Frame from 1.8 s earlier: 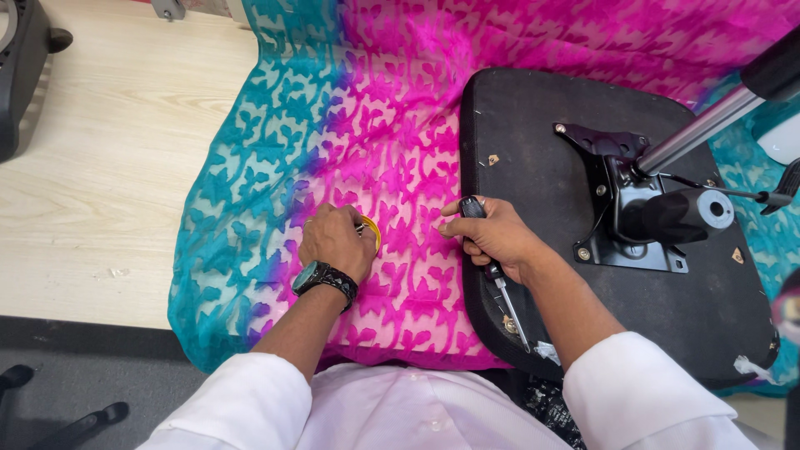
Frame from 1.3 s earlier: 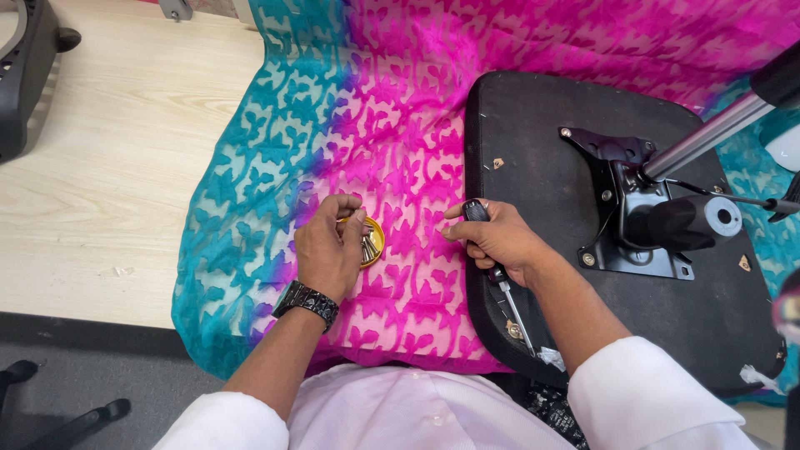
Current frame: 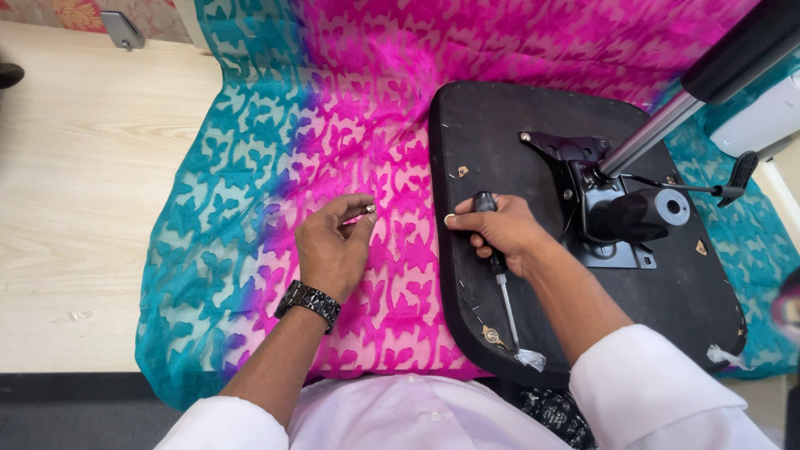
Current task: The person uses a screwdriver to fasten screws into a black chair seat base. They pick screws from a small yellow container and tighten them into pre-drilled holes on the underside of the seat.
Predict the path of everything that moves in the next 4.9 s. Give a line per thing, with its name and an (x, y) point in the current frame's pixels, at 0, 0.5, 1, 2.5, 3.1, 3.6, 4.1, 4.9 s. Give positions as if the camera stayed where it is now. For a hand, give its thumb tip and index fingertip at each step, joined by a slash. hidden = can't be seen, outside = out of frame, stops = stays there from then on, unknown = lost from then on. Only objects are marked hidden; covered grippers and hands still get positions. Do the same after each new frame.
black-handled screwdriver: (498, 266) (506, 184) (501, 184) (509, 202) (509, 203) (511, 206) (516, 218) (516, 219)
small metal screw: (369, 210) (396, 212) (396, 202) (412, 195) (418, 198) (425, 192) stops
small metal washer: (448, 220) (481, 200) (474, 188) (466, 178) stops
left hand: (370, 214)/(369, 197) (399, 217)/(397, 202) (398, 207)/(397, 192) (413, 200)/(413, 187) (423, 202)/(421, 191) (429, 198)/(425, 187) stops
right hand: (450, 221)/(459, 216) (483, 206)/(494, 198) (474, 191)/(486, 196) (466, 180)/(475, 181) (468, 181)/(474, 182) (466, 178)/(471, 181) (474, 185)/(474, 179) (468, 179)/(479, 181)

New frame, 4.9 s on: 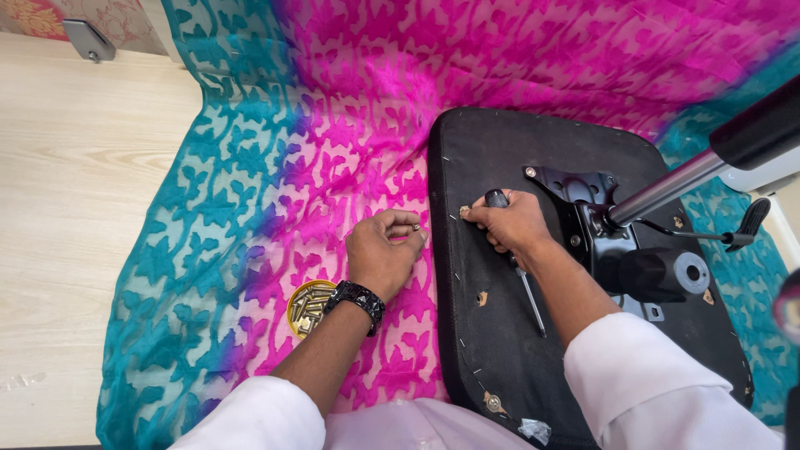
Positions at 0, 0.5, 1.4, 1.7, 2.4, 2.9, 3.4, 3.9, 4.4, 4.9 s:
black-handled screwdriver: (515, 259) (517, 258) (519, 263) (516, 262) (507, 245) (474, 200) (468, 185) (478, 187) (479, 194) (483, 194)
small metal screw: (415, 228) (422, 233) (450, 196) (460, 197) (454, 198) (453, 201) (443, 197) stops
small metal washer: (465, 212) (463, 211) (464, 215) (464, 215) (464, 217) hidden hidden hidden hidden (473, 193)
left hand: (420, 234)/(416, 221) (427, 239)/(423, 228) (453, 200)/(451, 188) (462, 200)/(460, 190) (457, 202)/(456, 191) (455, 200)/(450, 191) (440, 192)/(434, 186) (437, 192)/(431, 184) (439, 192)/(433, 183) (441, 197)/(437, 187)
right hand: (465, 213)/(476, 216) (468, 210)/(479, 214) (480, 209)/(488, 215) (477, 221)/(481, 215) (467, 219)/(479, 217) (464, 218)/(476, 215) (452, 216)/(482, 180) (463, 214)/(476, 205) (466, 209)/(478, 202) (476, 200)/(483, 199)

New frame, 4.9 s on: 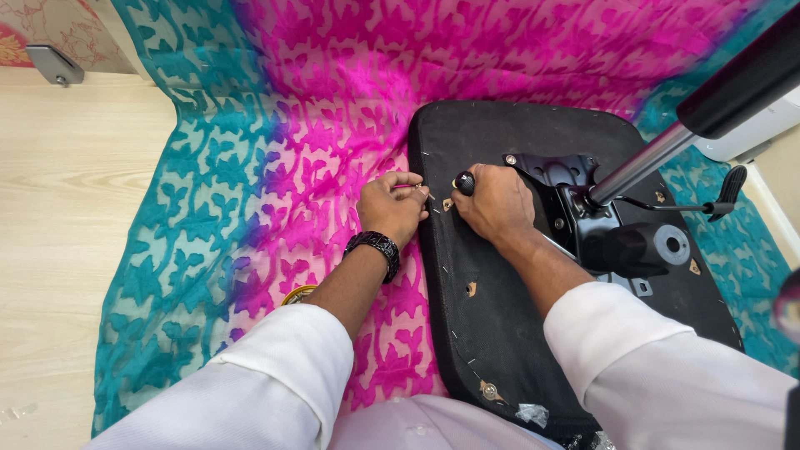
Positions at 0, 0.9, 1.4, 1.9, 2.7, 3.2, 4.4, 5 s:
black-handled screwdriver: (465, 184) (469, 168) (465, 202) (474, 192) (502, 247) (494, 244) (482, 250) (502, 255)
small metal screw: (425, 191) (426, 196) (438, 196) (446, 200) (448, 182) (454, 185) (453, 200) (459, 200)
left hand: (423, 190)/(418, 181) (426, 195)/(419, 185) (436, 190)/(430, 182) (440, 190)/(438, 182) (447, 181)/(442, 173) (451, 187)/(446, 177) (456, 201)/(450, 196) (453, 199)/(456, 195)
right hand: (458, 191)/(466, 190) (452, 195)/(465, 191) (452, 213)/(457, 209) (453, 209)/(454, 201) (462, 184)/(468, 184) (473, 188)/(474, 182) (460, 203)/(456, 202) (464, 197)/(461, 203)

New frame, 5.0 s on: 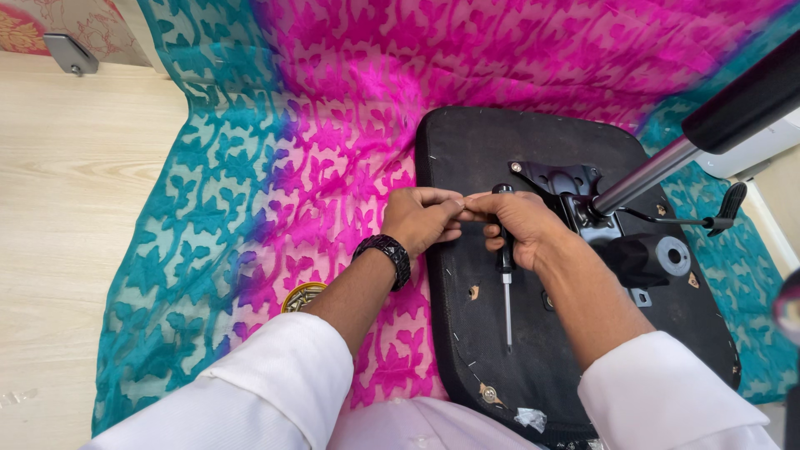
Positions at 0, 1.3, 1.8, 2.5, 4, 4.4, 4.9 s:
black-handled screwdriver: (505, 259) (511, 249) (510, 247) (493, 250) (526, 138) (521, 131) (516, 130)
left hand: (459, 202)/(461, 199) (445, 213)/(444, 199) (459, 214)/(458, 205) stops
right hand: (469, 201)/(466, 207) (471, 201)/(467, 199) (468, 200)/(463, 202) (490, 214)/(507, 191) (518, 133)/(584, 72) (509, 126)/(569, 62) (501, 126)/(559, 68)

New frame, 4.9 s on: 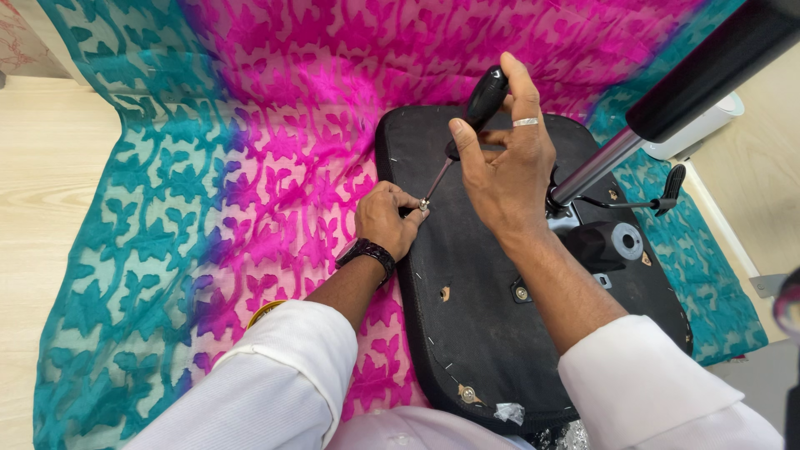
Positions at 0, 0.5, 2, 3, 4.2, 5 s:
right hand: (457, 122)/(509, 60) (464, 121)/(516, 73) (455, 119)/(507, 67) (447, 116)/(488, 69) (460, 108)/(493, 71) (463, 114)/(494, 75)

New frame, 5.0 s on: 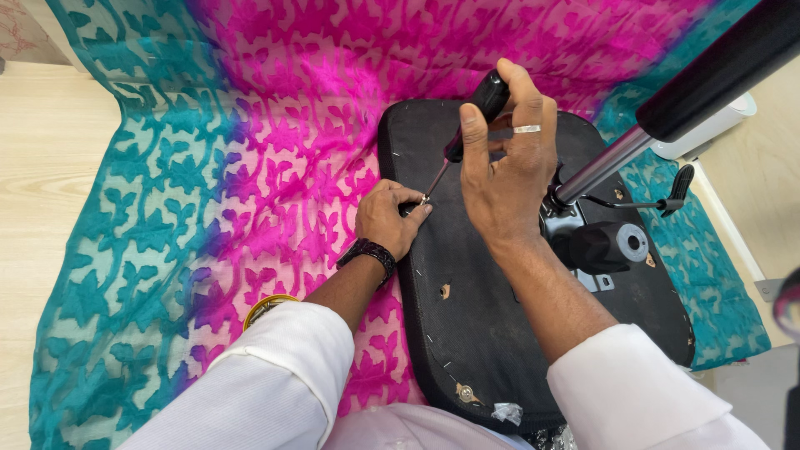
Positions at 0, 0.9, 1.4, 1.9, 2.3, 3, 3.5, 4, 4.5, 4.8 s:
black-handled screwdriver: (470, 129) (472, 130) (471, 130) (474, 127) (476, 129) (487, 124) (487, 126) (475, 123) (477, 118) (482, 113)
right hand: (468, 110)/(501, 71) (469, 115)/(503, 72) (455, 122)/(499, 74) (459, 121)/(506, 72) (466, 127)/(516, 77) (485, 119)/(515, 71) (482, 111)/(512, 68) (471, 111)/(503, 63) (454, 105)/(497, 59) (465, 104)/(492, 63)

